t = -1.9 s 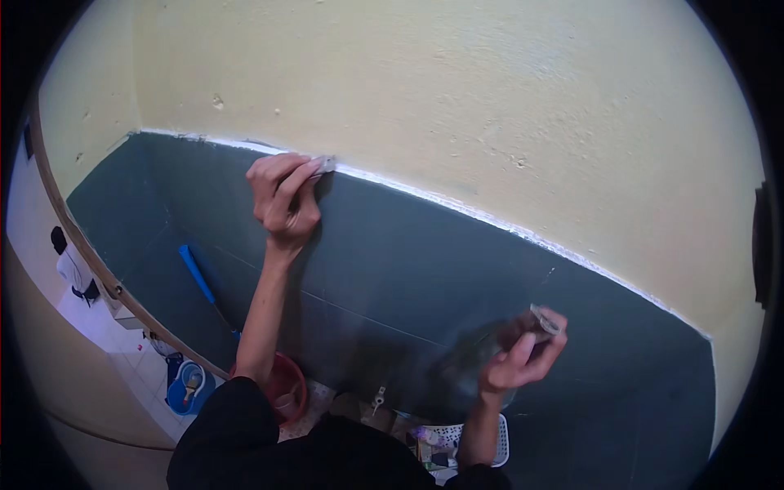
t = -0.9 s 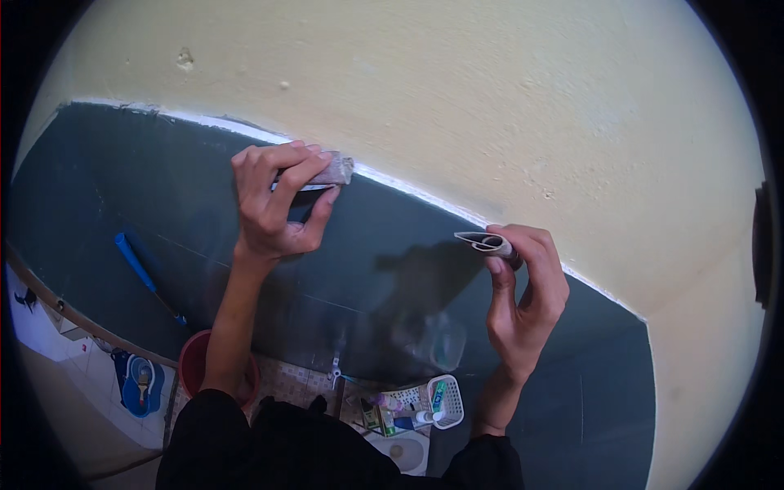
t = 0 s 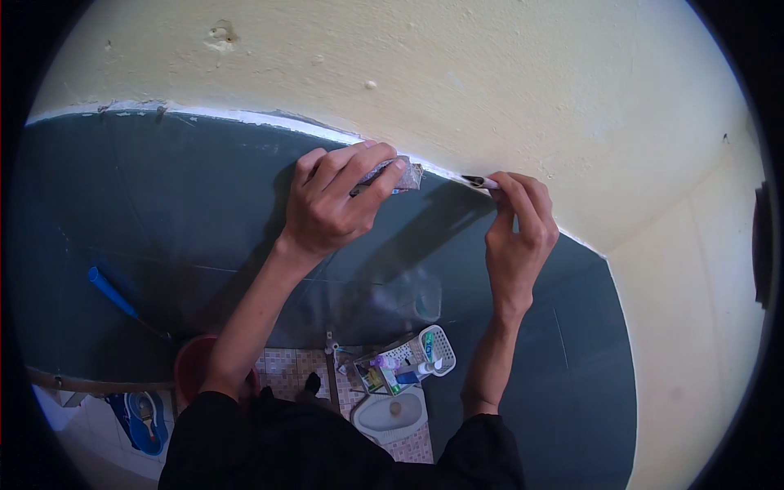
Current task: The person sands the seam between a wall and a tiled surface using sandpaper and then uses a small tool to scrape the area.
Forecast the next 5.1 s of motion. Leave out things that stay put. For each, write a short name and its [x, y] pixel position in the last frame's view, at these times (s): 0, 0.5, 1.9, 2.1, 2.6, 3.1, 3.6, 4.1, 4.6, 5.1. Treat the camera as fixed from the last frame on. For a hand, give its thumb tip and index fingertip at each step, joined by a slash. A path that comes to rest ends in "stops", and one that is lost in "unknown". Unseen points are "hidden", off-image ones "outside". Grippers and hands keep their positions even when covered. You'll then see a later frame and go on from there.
folded gray sandpaper: [394, 175] [393, 178] [376, 181] [374, 181] [374, 182] [371, 179] [366, 178] [364, 175] [359, 173] [345, 176]
rolled reddish-brown sandpaper: [483, 183] [464, 176] [471, 177] [486, 185] [514, 200] [528, 207] [550, 219] [555, 220] [560, 224] [552, 228]
left hand: [383, 180]/[401, 165] [378, 179]/[395, 171] [366, 178]/[378, 169] [362, 178]/[375, 168] [365, 179]/[376, 167] [357, 177]/[372, 166] [352, 177]/[367, 167] [348, 174]/[364, 163] [342, 170]/[359, 161] [338, 170]/[349, 160]
right hand: [503, 206]/[495, 179] [489, 197]/[478, 170] [495, 208]/[483, 175] [501, 209]/[490, 181] [523, 223]/[519, 195] [534, 227]/[532, 204] [557, 240]/[555, 220] [562, 240]/[560, 218] [566, 233]/[565, 221] [557, 241]/[559, 225]

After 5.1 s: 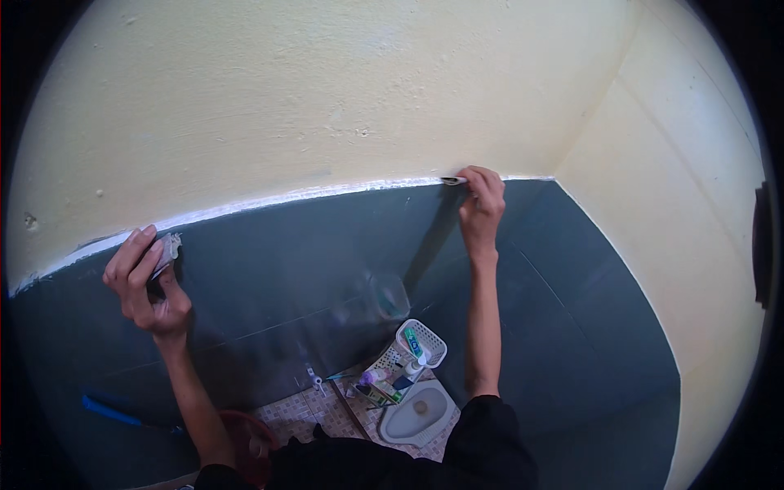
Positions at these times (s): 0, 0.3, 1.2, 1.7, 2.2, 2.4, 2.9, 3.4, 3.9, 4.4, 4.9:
rolled reddish-brown sandpaper: [456, 180] [517, 177] [490, 180] [489, 181] [485, 175] [453, 186] [524, 180] [434, 173] [258, 200] [411, 174] [408, 192]
right hand: [470, 191]/[460, 173] [527, 189]/[522, 171] [504, 184]/[494, 169] [504, 187]/[494, 175] [504, 184]/[495, 170] [478, 187]/[466, 174] [532, 187]/[528, 177] [457, 180]/[447, 166] [304, 199]/[278, 189] [438, 180]/[424, 165] [437, 204]/[418, 183]

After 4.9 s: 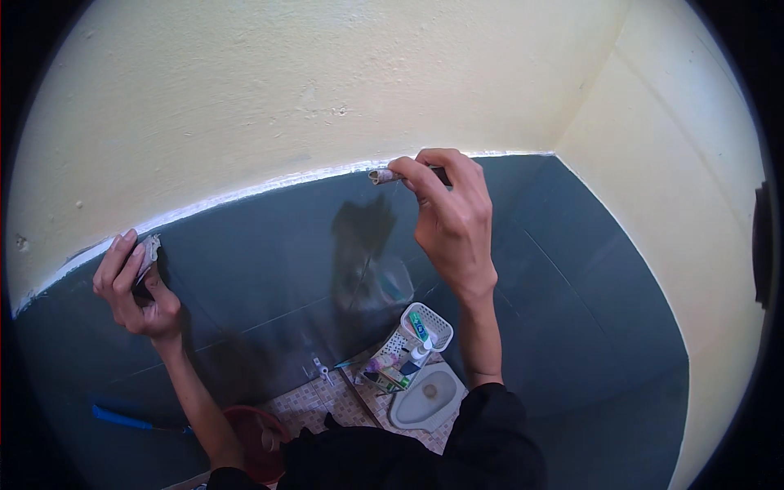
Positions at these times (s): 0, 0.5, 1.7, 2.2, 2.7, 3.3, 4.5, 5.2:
folded gray sandpaper: [147, 256] [147, 256] [144, 260] [143, 259] [143, 258] [144, 258] [365, 236] [314, 161]
rolled reddish-brown sandpaper: [392, 175] [441, 171] [414, 185] [413, 181] [428, 179] [416, 188] [424, 184] [416, 179]
left hand: [141, 256]/[137, 247] [143, 256]/[138, 247] [134, 259]/[132, 246] [134, 260]/[132, 246] [134, 259]/[132, 245] [140, 257]/[135, 247] [340, 217]/[352, 215] [290, 161]/[309, 150]
right hand: [425, 187]/[401, 165] [450, 186]/[465, 158] [416, 180]/[423, 156] [416, 176]/[420, 158] [427, 175]/[434, 159] [412, 184]/[419, 169] [417, 180]/[424, 165] [417, 175]/[426, 160]

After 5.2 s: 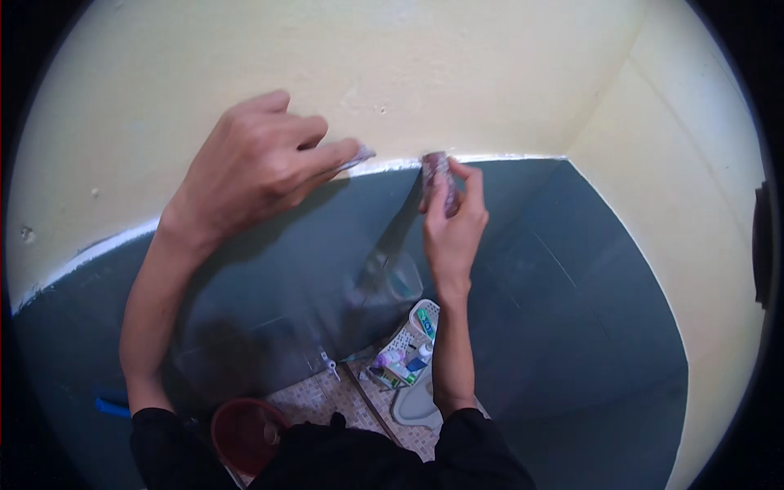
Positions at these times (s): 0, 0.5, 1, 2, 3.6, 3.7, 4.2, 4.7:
folded gray sandpaper: [348, 162] [336, 166] [334, 170] [334, 164] [343, 166] stops
rolled reddish-brown sandpaper: [439, 181] [457, 184] [452, 187] [438, 180] [443, 176] [444, 179] [457, 179] [450, 184]

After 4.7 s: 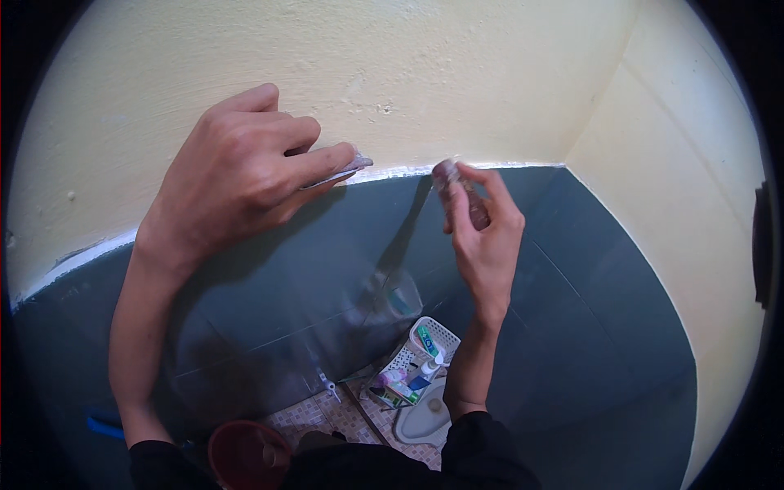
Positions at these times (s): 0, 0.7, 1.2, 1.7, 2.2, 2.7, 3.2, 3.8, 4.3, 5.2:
folded gray sandpaper: [343, 170] [334, 171] [329, 167] [330, 166] [330, 166] [343, 166] [335, 164] stops

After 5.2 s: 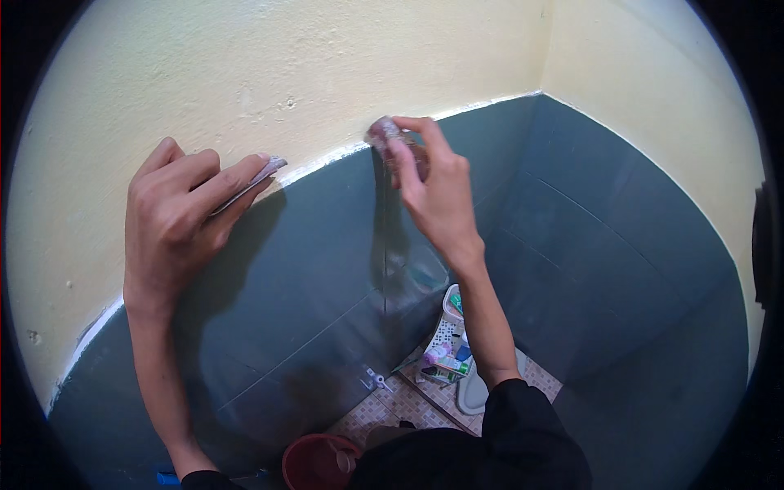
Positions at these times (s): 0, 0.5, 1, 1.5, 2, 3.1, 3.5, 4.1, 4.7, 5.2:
rolled reddish-brown sandpaper: [397, 147] [402, 167] [397, 149] [410, 150] [387, 156] [396, 153] [402, 162] [402, 157] [405, 151] [413, 158]

